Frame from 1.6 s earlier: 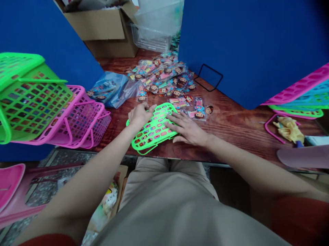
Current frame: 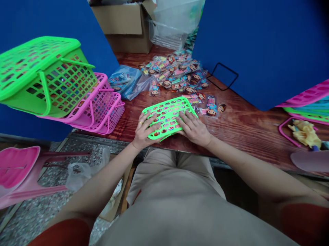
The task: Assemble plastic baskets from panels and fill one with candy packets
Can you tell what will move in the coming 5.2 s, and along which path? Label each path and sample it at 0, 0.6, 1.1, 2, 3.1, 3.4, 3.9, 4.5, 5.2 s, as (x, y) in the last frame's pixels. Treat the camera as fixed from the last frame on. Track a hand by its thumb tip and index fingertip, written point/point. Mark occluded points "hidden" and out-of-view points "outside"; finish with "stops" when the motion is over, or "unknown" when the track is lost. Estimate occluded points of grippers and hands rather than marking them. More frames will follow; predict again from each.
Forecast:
green perforated basket lid: (169, 118) (163, 103) (158, 98) (158, 97) (158, 96) (162, 95) (163, 94) (161, 96) (160, 101)
green basket filled with candy packets: (169, 123) (165, 118) (162, 112) (162, 110) (161, 109) (163, 108) (164, 109) (163, 110) (159, 117)
left hand: (163, 137)/(161, 127) (154, 115)/(154, 109) (150, 104)/(148, 103) (150, 100)/(147, 101) (152, 99)/(155, 96) (152, 99)/(155, 96) (152, 99)/(155, 97) (145, 107)/(146, 101) (149, 117)/(143, 112)
right hand: (178, 133)/(175, 120) (168, 112)/(169, 104) (162, 102)/(162, 98) (161, 97)/(162, 94) (161, 99)/(160, 95) (174, 96)/(171, 90) (176, 97)/(171, 96) (177, 99)/(172, 96) (157, 119)/(160, 107)

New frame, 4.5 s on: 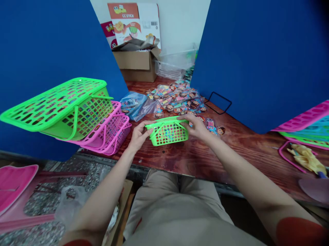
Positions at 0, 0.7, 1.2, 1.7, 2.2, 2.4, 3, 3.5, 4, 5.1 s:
green perforated basket lid: (167, 121) (167, 126) (169, 139) (174, 141) (185, 156) (189, 158) (187, 158) (186, 160) (186, 158) (188, 157)
green basket filled with candy packets: (169, 133) (166, 140) (170, 143) (174, 143) (177, 142) stops
left hand: (153, 131)/(154, 125) (157, 141)/(151, 135) (161, 161)/(160, 154) (163, 128)/(160, 128) (182, 157)/(179, 154) (184, 158)/(182, 155) (181, 160)/(182, 156) (183, 159)/(181, 158) (184, 156)/(181, 155) (184, 155)/(182, 156)
right hand: (182, 124)/(177, 121) (164, 142)/(166, 131) (180, 144)/(179, 141) (184, 121)/(184, 124) (204, 145)/(202, 141) (206, 147)/(203, 144) (206, 152)/(196, 150) (198, 158)/(191, 153) (199, 156)/(196, 149) (197, 153)/(198, 150)

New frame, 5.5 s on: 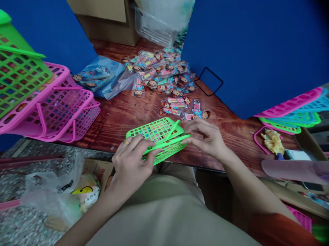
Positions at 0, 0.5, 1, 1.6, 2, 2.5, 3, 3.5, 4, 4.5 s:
left hand: (158, 149)/(154, 149) (157, 150)/(151, 148) (156, 149)/(152, 153) (155, 150)/(151, 154) (155, 146)/(154, 143) (153, 142)/(152, 143) (154, 142)/(153, 143) (156, 143)/(153, 144) (155, 143)/(152, 144) (155, 137)/(150, 138)
right hand: (184, 142)/(185, 137) (186, 138)/(185, 134) (179, 135)/(178, 134) (175, 142)/(176, 135) (171, 135)/(172, 133) (173, 134)/(174, 129) (183, 138)/(182, 131) (180, 136)/(183, 133) (176, 137)/(183, 134) (173, 131)/(181, 129)

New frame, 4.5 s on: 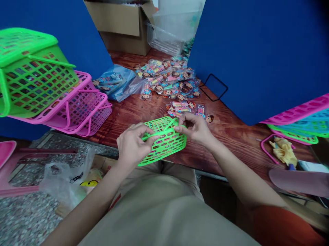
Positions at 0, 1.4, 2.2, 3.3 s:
green perforated basket lid: (160, 146) (153, 134) (152, 132) (154, 135)
green basket filled with candy packets: (159, 127) (153, 138) (153, 137) (153, 140)
left hand: (156, 135)/(152, 135) (149, 116)/(143, 119) (153, 116)/(144, 118) (145, 110)/(145, 115)

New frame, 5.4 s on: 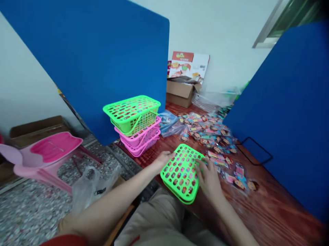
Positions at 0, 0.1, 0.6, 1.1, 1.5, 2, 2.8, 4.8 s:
left hand: (178, 152)/(173, 159) (175, 152)/(174, 159) (178, 158)/(174, 163) (175, 159)/(173, 163) (175, 157)/(170, 163) (172, 157)/(172, 159) (178, 151)/(178, 150) (179, 145)/(178, 149)
right hand: (196, 166)/(195, 159) (191, 162)/(189, 155) (165, 142)/(166, 139) (165, 142)/(165, 138) (190, 153)/(194, 147) (195, 155)/(201, 152) (204, 159)/(203, 156) (203, 150)/(202, 150)

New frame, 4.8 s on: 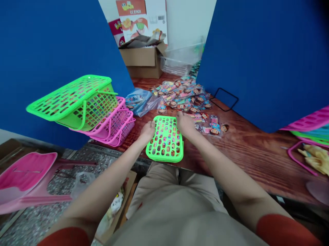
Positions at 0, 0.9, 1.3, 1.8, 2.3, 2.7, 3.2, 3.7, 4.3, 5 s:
green perforated basket lid: (166, 139) (166, 138) (166, 138) (166, 136) (164, 136) (170, 129) (155, 96) (173, 103) (166, 136) (165, 138)
left hand: (154, 121)/(156, 125) (155, 121)/(156, 125) (155, 122)/(154, 126) (154, 122)/(155, 125) (152, 121)/(152, 124) (158, 106)/(154, 114) (158, 107)/(156, 106) (155, 109)/(154, 109) (151, 129)/(149, 131) (151, 129)/(151, 130)
right hand: (177, 117)/(177, 117) (157, 148)/(160, 132) (157, 155)/(157, 140) (158, 154)/(157, 140) (173, 136)/(176, 127) (189, 128)/(191, 120) (173, 117)/(179, 96) (187, 103)/(188, 100) (169, 111)/(169, 111) (171, 115)/(169, 116)

